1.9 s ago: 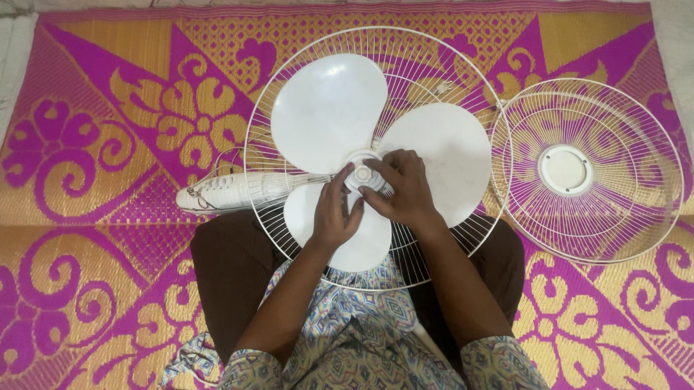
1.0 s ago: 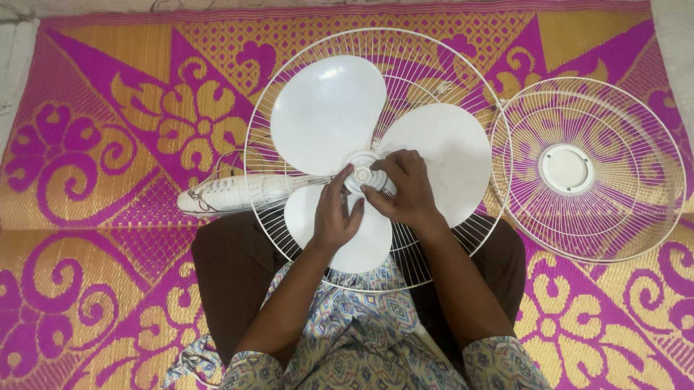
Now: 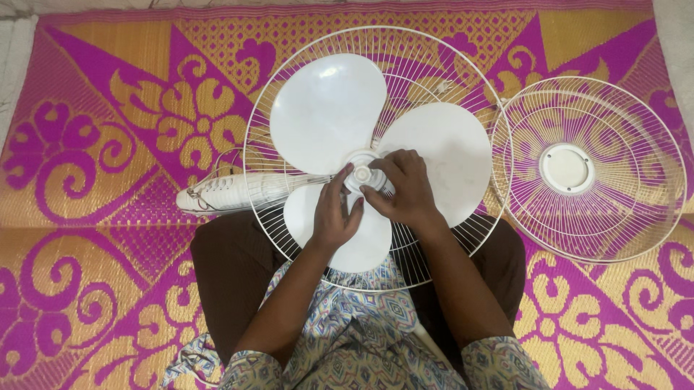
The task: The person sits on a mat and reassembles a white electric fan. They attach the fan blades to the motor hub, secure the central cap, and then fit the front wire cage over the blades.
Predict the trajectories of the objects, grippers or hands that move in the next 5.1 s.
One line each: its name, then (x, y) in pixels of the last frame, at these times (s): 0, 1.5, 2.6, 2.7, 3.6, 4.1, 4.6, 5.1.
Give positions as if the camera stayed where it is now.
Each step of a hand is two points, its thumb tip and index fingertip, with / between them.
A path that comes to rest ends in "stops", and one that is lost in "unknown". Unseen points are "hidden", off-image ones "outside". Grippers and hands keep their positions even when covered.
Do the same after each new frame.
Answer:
left hand: (360, 200)/(345, 167) (368, 197)/(353, 161) (376, 197)/(355, 173) (376, 197)/(356, 174) (376, 183)/(356, 168) (382, 177)/(352, 177) (379, 180)/(355, 166) (379, 165)/(364, 168)
right hand: (367, 189)/(373, 167) (377, 188)/(383, 152) (383, 197)/(384, 156) stops

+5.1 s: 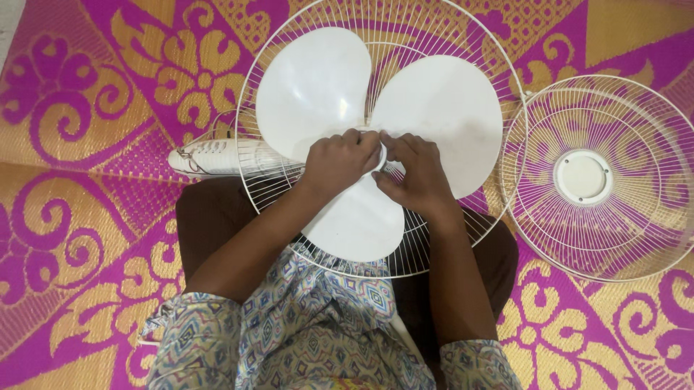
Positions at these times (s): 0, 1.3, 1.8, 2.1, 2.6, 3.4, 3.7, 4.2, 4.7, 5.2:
left hand: (376, 144)/(360, 145) (371, 160)/(351, 147) stops

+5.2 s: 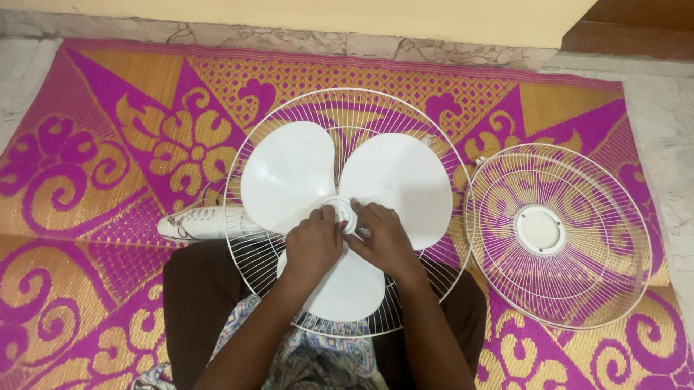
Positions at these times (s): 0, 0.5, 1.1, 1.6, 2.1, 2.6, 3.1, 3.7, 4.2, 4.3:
white electric fan with blades and rear cage: (344, 212) (344, 211) (336, 215) (339, 199) (342, 196) (348, 188) (334, 170) (336, 175) (341, 179) (341, 180)
white plastic cage rim ring: (557, 235) (557, 235) (557, 235) (557, 235) (557, 235) (557, 235) (557, 235) (545, 246) (560, 256) (565, 256)
left hand: (344, 223)/(329, 220) (272, 223)/(259, 211) (237, 224)/(216, 196) (226, 181)/(228, 153) (223, 184)/(245, 173) (239, 196)/(262, 183) (229, 195)/(252, 175) (229, 197)/(252, 183) (228, 201)/(244, 183) (227, 200)/(242, 183)
right hand: (348, 238)/(353, 200) (348, 238)/(354, 200) (445, 218)/(481, 198) (470, 216)/(457, 209) (467, 226)/(457, 224) (462, 227)/(457, 221) (466, 257)/(475, 245) (517, 323)/(507, 323) (547, 334)/(550, 335) (560, 331)/(574, 336)

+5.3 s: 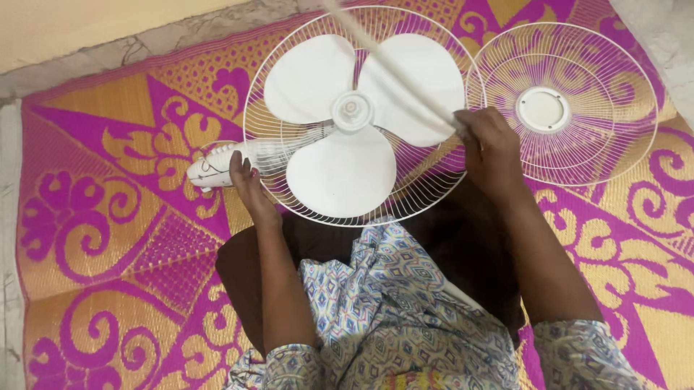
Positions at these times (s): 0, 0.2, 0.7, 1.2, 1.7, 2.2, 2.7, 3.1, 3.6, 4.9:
white electric fan with blades and rear cage: (356, 114) (356, 116) (356, 115) (362, 114) (362, 116) (361, 124) (364, 124) (367, 127) (365, 126) (360, 124)
white plastic cage rim ring: (388, 60) (351, 86) (359, 113) (365, 117) (365, 112) (375, 122) (372, 112) (371, 113) stops
right hand: (461, 129)/(458, 116) (435, 157)/(422, 145) (408, 225)/(383, 213) (406, 236)/(394, 214) (479, 53)/(490, 42) (503, 66)/(504, 46) (495, 51)/(496, 32) (495, 53)/(495, 35) (493, 58)/(492, 39) (493, 74)/(493, 52)

